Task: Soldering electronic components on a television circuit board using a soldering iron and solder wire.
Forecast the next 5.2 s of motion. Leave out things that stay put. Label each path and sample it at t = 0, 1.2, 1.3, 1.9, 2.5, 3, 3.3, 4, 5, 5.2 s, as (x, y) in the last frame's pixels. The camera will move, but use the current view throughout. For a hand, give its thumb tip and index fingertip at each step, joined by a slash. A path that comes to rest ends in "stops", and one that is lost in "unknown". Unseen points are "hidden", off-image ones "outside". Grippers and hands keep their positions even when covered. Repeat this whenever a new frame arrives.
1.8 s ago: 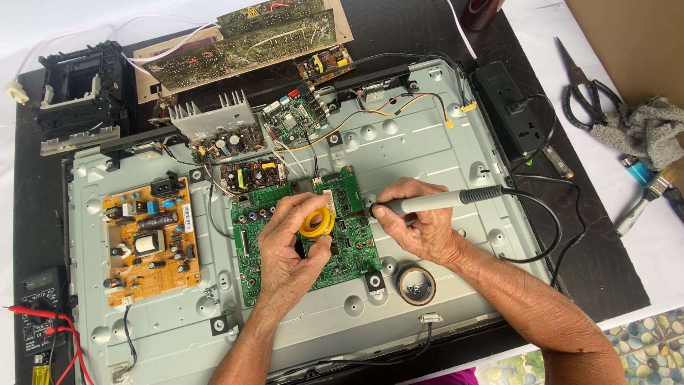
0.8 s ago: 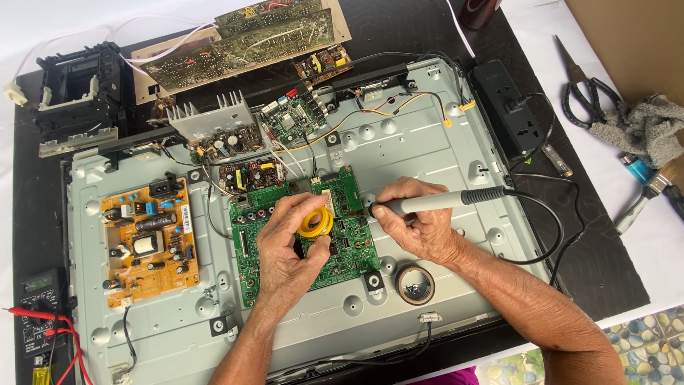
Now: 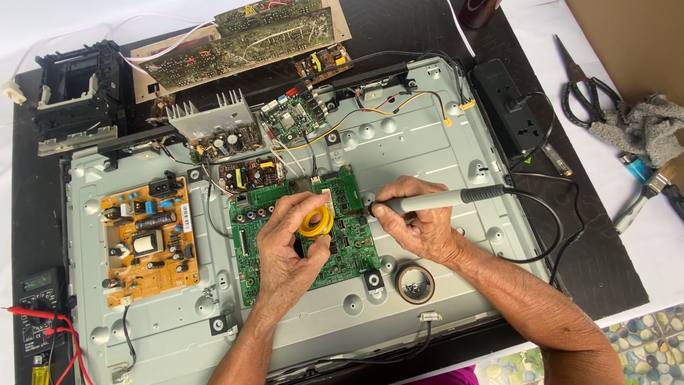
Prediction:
grey soldering iron: (427, 201) (430, 201) (427, 201) (426, 200) (461, 183) (520, 204) (541, 205) (435, 249) (432, 246) (420, 257)
yellow solder wire spool: (315, 220) (315, 220) (315, 221) (316, 220) (317, 220) (314, 217) (317, 216) (313, 222) (303, 214) (308, 216)
left hand: (322, 236)/(326, 195) (322, 237)/(326, 196) (322, 237)/(325, 196) (322, 237)/(326, 196) (327, 233)/(326, 195) (321, 233)/(326, 197) (325, 233)/(326, 196) (324, 236)/(321, 198) (320, 227)/(308, 188) (326, 229)/(313, 190)
right hand: (374, 202)/(376, 197) (376, 203)/(379, 197) (373, 204)/(376, 198) (372, 202)/(374, 197) (406, 185)/(400, 175) (530, 201)/(499, 201) (552, 208)/(515, 211) (379, 230)/(378, 216) (389, 237)/(391, 219) (380, 248)/(380, 229)

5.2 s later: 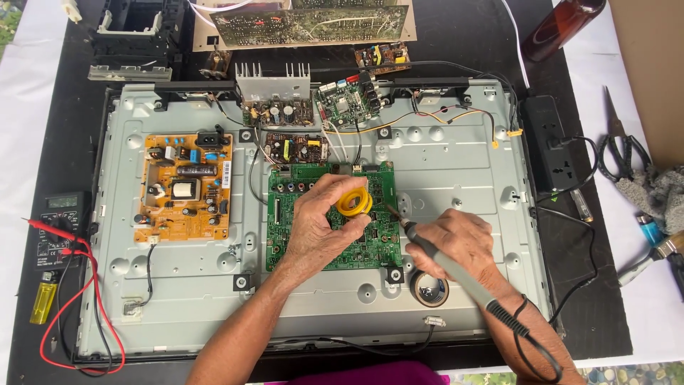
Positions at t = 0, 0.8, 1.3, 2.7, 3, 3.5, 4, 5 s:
grey soldering iron: (447, 264) (439, 268) (440, 266) (449, 247) (451, 241) (451, 241) (452, 254) (443, 256)
right hand: (409, 247)/(414, 230) (410, 235)/(411, 234) (406, 248)/(409, 232) (404, 230)/(411, 218) (406, 226)/(416, 214) (404, 223)/(415, 212) (412, 233)/(420, 223) (403, 236)/(411, 224)

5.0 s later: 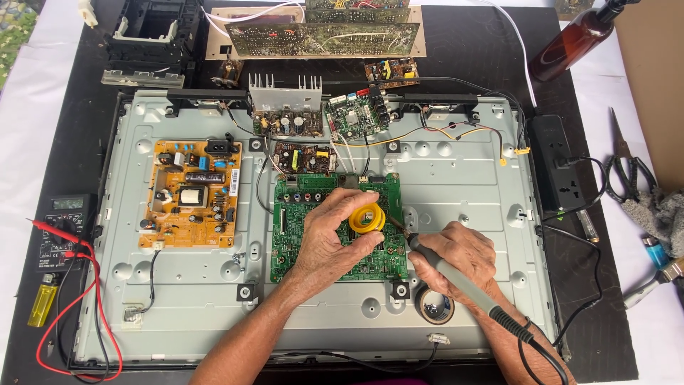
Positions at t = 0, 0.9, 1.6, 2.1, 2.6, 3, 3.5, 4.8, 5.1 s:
grey soldering iron: (451, 275) (460, 269) (454, 271) (458, 275) (457, 275) (454, 274) (683, 293) (627, 303) (614, 281)
yellow solder wire spool: (367, 218) (365, 215) (367, 216) (368, 219) (368, 218) (369, 218) (366, 211) (312, 303) (314, 297)
left hand: (383, 232)/(378, 193) (380, 229)/(376, 189) (381, 229)/(376, 190) (383, 230)/(378, 191) (384, 231)/(378, 190) (384, 231)/(378, 191) (380, 227)/(369, 188) (318, 324)/(310, 269) (321, 320)/(308, 265)
right hand: (411, 253)/(419, 241) (417, 250)/(427, 237) (415, 249)/(423, 241) (416, 253)/(425, 245) (418, 253)/(425, 244) (415, 253)/(423, 243) outside/(661, 272) (641, 307)/(603, 272) (607, 290)/(585, 273)

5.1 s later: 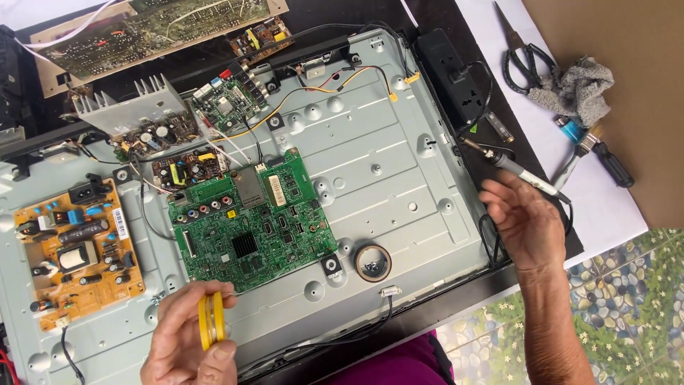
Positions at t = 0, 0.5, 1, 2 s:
grey soldering iron: (524, 175) (518, 172) (394, 258) (394, 258)
yellow solder wire spool: (212, 320) (209, 316) (214, 326) (195, 327)
left hand: (225, 340)/(196, 289) (222, 341)/(204, 290) (234, 357)/(206, 296) (198, 351)/(194, 304)
right hand: (520, 186)/(499, 177) (515, 179)/(524, 165) (300, 324)/(276, 258) (225, 372)/(215, 354)

